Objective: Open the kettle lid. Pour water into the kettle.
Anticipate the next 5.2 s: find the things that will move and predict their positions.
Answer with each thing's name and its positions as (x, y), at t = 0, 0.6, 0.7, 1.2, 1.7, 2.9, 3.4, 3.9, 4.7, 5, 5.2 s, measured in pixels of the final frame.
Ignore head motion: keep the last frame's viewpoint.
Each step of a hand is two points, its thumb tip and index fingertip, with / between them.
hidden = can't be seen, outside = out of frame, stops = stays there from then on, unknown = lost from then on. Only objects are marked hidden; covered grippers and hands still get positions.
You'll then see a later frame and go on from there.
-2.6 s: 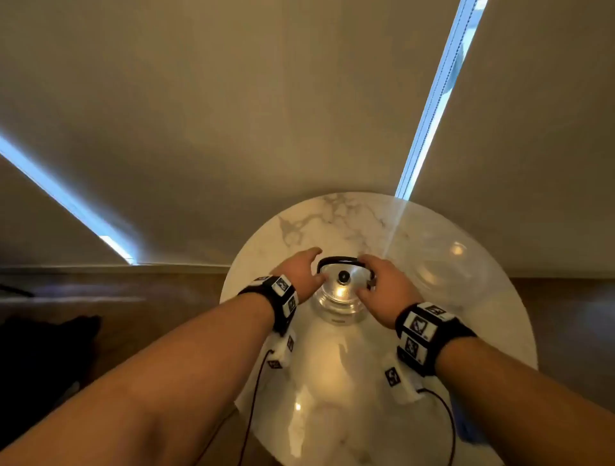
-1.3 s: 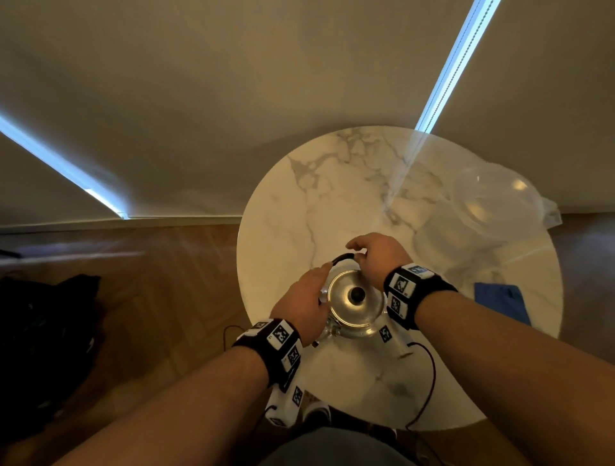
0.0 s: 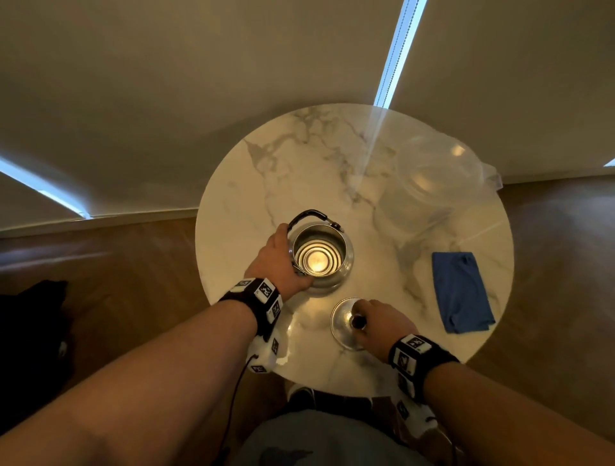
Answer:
clear plastic pitcher: (432, 184) (432, 184) (431, 185) (441, 210) (439, 221) (390, 260) (391, 251) hidden hidden hidden hidden
left hand: (314, 281)/(285, 225) (327, 294)/(323, 268) (338, 302)/(337, 278) (379, 295)/(375, 273) (429, 278)/(373, 223) (367, 280)/(353, 271) (315, 344)/(306, 347) unknown
right hand: (354, 328)/(355, 313) (483, 153)/(489, 148) (475, 166)/(479, 161) (466, 235)/(497, 191) (513, 225)/(500, 180) (378, 236)/(383, 202) (370, 230)/(377, 199) unknown

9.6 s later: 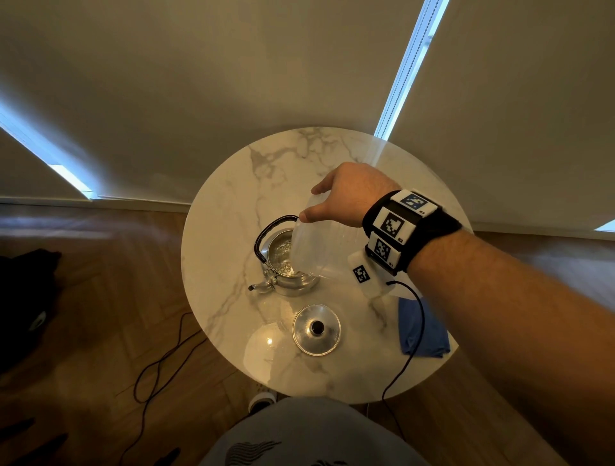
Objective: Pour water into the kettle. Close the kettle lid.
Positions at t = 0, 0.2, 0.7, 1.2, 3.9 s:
round metal kettle lid with black knob: (316, 331) (316, 331) (316, 331) (316, 331) (294, 263)

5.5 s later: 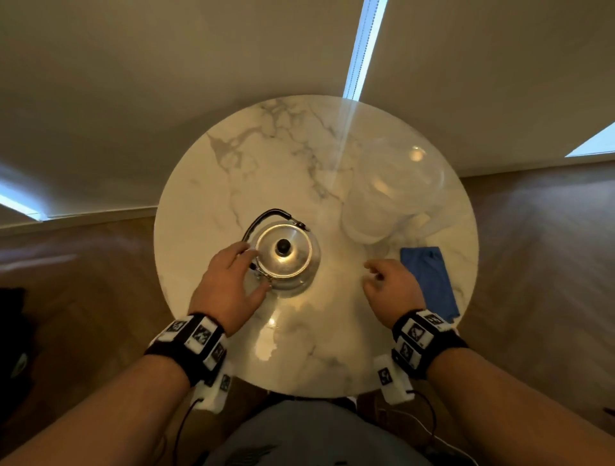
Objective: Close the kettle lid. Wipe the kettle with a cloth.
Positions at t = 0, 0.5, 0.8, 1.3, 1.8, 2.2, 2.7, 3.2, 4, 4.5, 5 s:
blue cloth: (430, 282) (415, 299) (403, 312) (374, 346) (282, 322) (302, 261) (277, 271) (289, 252) (249, 249) (247, 249) (243, 256)

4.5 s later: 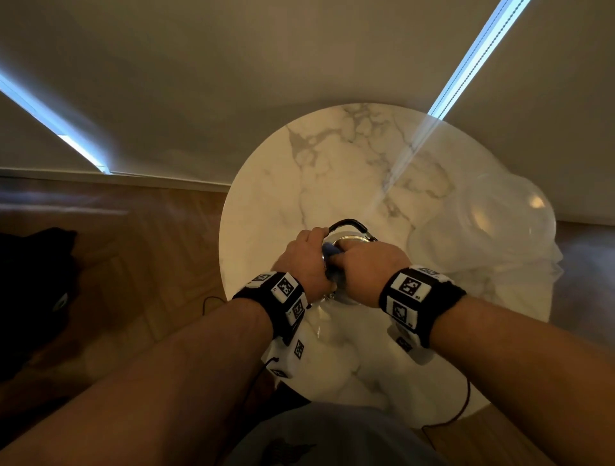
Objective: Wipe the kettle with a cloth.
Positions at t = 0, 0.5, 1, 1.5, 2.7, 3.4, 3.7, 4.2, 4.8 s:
silver kettle with black handle: (351, 266) (350, 266) (352, 266) (349, 268) (365, 295) (362, 294) (358, 292) stops
blue cloth: (332, 259) (330, 267) (340, 269) (375, 266) (404, 305) (377, 331) (386, 315) (372, 341) (392, 307)
left hand: (336, 280)/(325, 232) (338, 282)/(327, 233) (322, 257)/(324, 227) (326, 253)/(330, 230) (360, 284)/(368, 286) (351, 285)/(366, 282) (352, 283)/(358, 277) stops
right hand: (333, 278)/(331, 263) (350, 285)/(332, 252) (358, 305)/(329, 265) (389, 294)/(376, 249) (410, 292)/(400, 267) (373, 368)/(376, 320) (379, 317)/(389, 279) (379, 341)/(383, 309) (387, 286)/(376, 273)

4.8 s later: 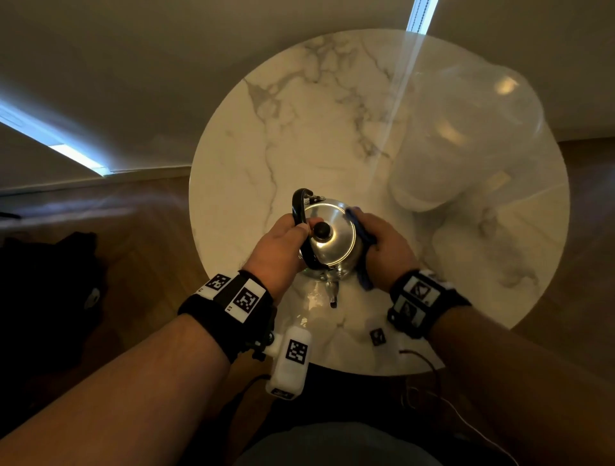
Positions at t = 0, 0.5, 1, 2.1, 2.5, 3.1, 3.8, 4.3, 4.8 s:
silver kettle with black handle: (328, 238) (324, 239) (327, 239) (329, 240) (333, 245) (340, 261) (328, 246) (327, 245) (324, 244)
blue cloth: (362, 250) (369, 250) (360, 230) (374, 252) (412, 269) (456, 301) (364, 248) (353, 279) (343, 284)
left hand: (305, 227)/(319, 223) (310, 219)/(321, 215) (313, 219)/(323, 217) (313, 218)/(318, 222) (328, 226)/(324, 223) (317, 252)/(340, 258) (323, 265)/(316, 220) (319, 262)/(313, 230) (319, 261)/(311, 226)
right hand: (353, 228)/(343, 217) (378, 237)/(350, 214) (359, 215)/(334, 192) (360, 217)/(351, 214) (413, 259)/(400, 244) (457, 286)/(440, 277) (365, 234)/(354, 215) (350, 298)/(360, 239) (344, 295)/(357, 237)

